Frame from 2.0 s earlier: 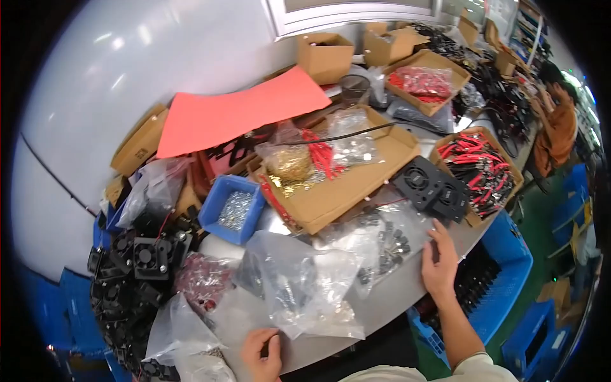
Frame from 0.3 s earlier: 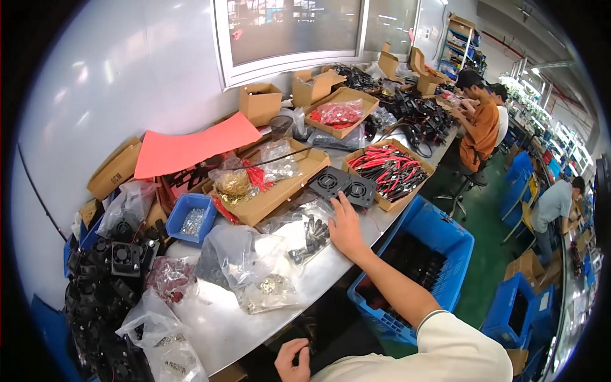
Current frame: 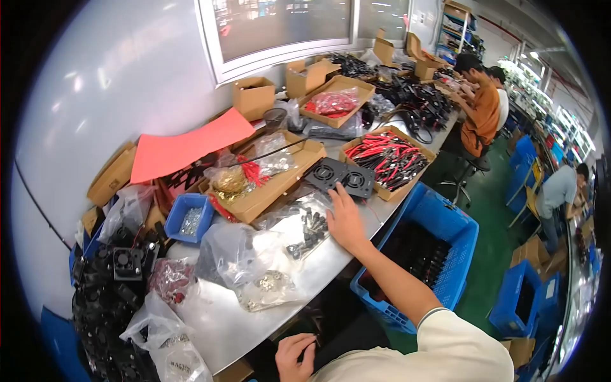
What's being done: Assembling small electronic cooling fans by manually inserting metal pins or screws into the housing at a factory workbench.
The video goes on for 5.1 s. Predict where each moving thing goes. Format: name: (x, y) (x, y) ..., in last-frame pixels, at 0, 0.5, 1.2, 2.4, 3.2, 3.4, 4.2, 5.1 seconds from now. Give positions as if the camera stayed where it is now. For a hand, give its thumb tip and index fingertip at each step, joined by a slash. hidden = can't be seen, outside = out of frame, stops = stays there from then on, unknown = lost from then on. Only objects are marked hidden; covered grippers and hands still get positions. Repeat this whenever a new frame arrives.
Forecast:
left hand: (312, 345)/(312, 339) (214, 336)/(212, 332) (226, 329)/(224, 326) (223, 333)/(221, 329) (244, 355)/(243, 352) (288, 350)/(288, 345) (316, 347)/(317, 341) (249, 332)/(249, 325)
right hand: (330, 211)/(334, 191) (333, 212)/(336, 189) (337, 205)/(339, 185) (335, 208)/(335, 190) (335, 207)/(336, 192) (336, 206)/(337, 190) (334, 210)/(335, 194) (344, 206)/(346, 189)

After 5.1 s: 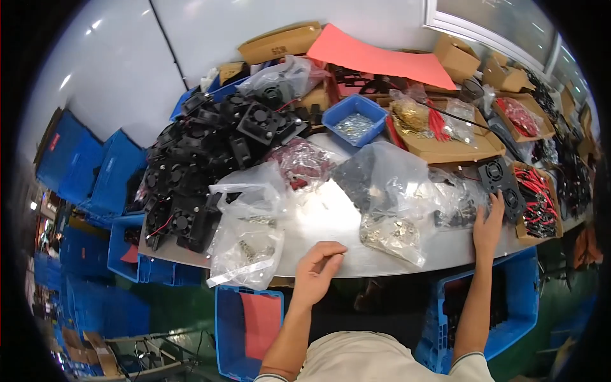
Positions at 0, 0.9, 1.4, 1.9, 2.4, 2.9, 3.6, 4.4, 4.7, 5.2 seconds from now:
black cooling fan on a mounting plate: (495, 173) (544, 164) (356, 291) (340, 285) (158, 151) (299, 218) (324, 250) (326, 247) stops
left hand: (338, 260)/(344, 253) (327, 259)/(331, 254) (338, 298)/(328, 265) (328, 289)/(313, 258) (112, 200)/(113, 147) (280, 223)/(260, 191) (318, 257)/(299, 229) (313, 256)/(296, 224) (315, 252)/(298, 223) (318, 256)/(302, 224)
right hand: (483, 208)/(493, 194) (544, 186)/(543, 175) (368, 297)/(362, 292) (355, 307)/(349, 305) (277, 341)/(268, 362) (296, 308)/(286, 327) (333, 284)/(327, 272) (441, 212)/(440, 204) (431, 215)/(433, 209) (444, 201)/(445, 189)

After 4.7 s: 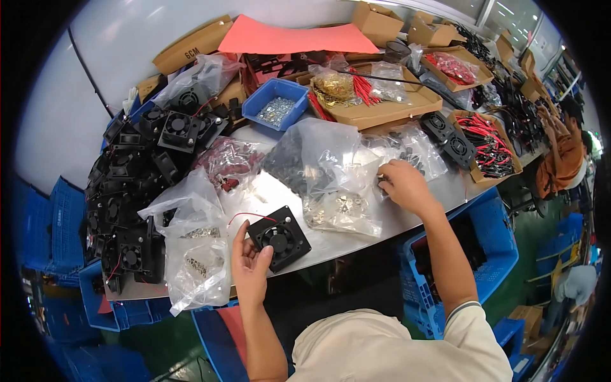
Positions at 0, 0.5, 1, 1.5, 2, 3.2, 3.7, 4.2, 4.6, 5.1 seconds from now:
black cooling fan on a mounting plate: (279, 239) (281, 240) (282, 239) (284, 240) (284, 239) (257, 239) (276, 238) (284, 236) (290, 236) (291, 237)
large clear bag of black parts: (312, 158) (312, 158) (312, 158) (314, 160) (309, 161) (281, 166) (301, 164) (311, 163) (317, 163) (318, 162)
left hand: (269, 249)/(245, 223) (273, 252)/(249, 223) (274, 255)/(247, 225) (278, 255)/(251, 225) (279, 255)/(250, 226) (244, 248)/(226, 224) (268, 252)/(243, 226) (278, 251)/(249, 226) (285, 254)/(257, 225) (285, 255)/(258, 226)
right hand: (382, 183)/(382, 176) (392, 166)/(390, 154) (385, 134)/(381, 127) (359, 159)/(358, 153) (319, 174)/(308, 168) (292, 181)/(290, 179) (305, 181)/(307, 173) (317, 168)/(311, 161) (322, 175)/(314, 168) (322, 178)/(313, 170)

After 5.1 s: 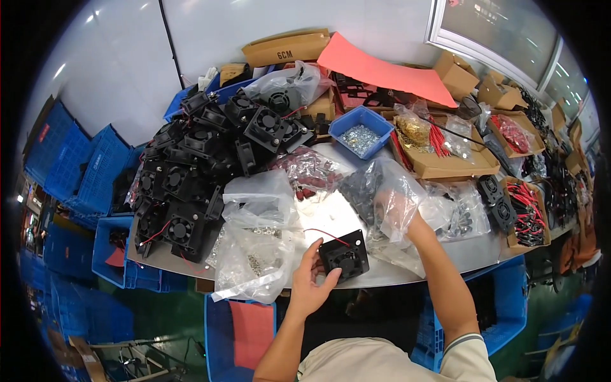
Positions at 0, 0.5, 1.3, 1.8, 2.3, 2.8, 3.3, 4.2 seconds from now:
large clear bag of black parts: (382, 196) (378, 198) (365, 196) (378, 197) stops
left hand: (337, 272)/(320, 239) (335, 272)/(316, 240) (321, 262)/(304, 233) (334, 243)/(322, 223) (331, 201)/(330, 191) (337, 177)/(332, 168) (322, 264)/(325, 244) (372, 293)/(381, 281)
right hand: (383, 211)/(377, 201) (379, 216)/(374, 205) (366, 215)/(365, 201) (384, 209)/(376, 200) (390, 209)/(389, 202) stops

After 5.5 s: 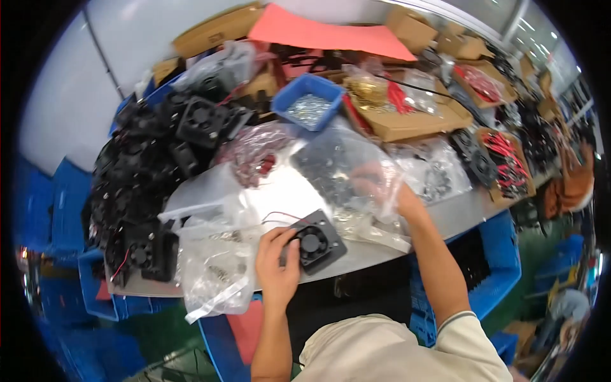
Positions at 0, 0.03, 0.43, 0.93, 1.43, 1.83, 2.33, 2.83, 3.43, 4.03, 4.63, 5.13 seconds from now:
large clear bag of black parts: (346, 172) (347, 172) (348, 175) (351, 173) (344, 169) (349, 173) (350, 171) (350, 171) (351, 169) (353, 172) (358, 174) (355, 170)
right hand: (362, 184)/(359, 175) (360, 185)/(357, 175) (362, 184)/(360, 175) (367, 188)/(364, 178) (353, 187)/(350, 177) (354, 187)/(350, 177) (358, 187)/(353, 179) (361, 189)/(352, 178) (362, 190)/(354, 178) (371, 190)/(364, 179) stops

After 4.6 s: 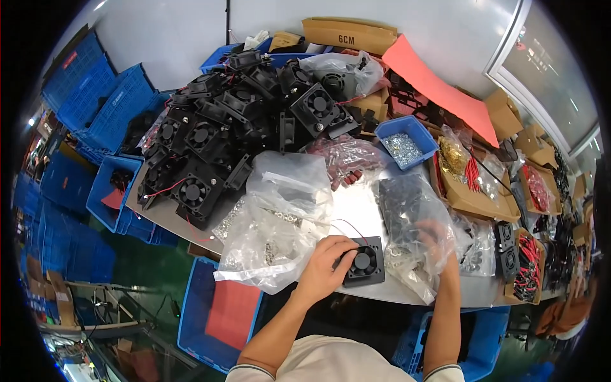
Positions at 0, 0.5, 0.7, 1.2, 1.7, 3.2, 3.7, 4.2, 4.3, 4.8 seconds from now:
small black plastic part: hidden hidden hidden hidden (472, 253) (469, 286) (466, 291) hidden hidden hidden
left hand: (352, 254)/(354, 246) (344, 248)/(346, 239) (342, 247)/(344, 239) (345, 250)/(348, 243) (338, 248)/(342, 242) (333, 288)/(336, 263) unknown
right hand: (422, 236)/(418, 228) (419, 234)/(416, 226) (418, 235)/(415, 227) (414, 230)/(415, 219) (466, 257)/(470, 250) (471, 279)/(474, 273) (469, 280)/(472, 276) (468, 269)/(476, 266) (467, 264)/(476, 262) (465, 261)/(475, 258)

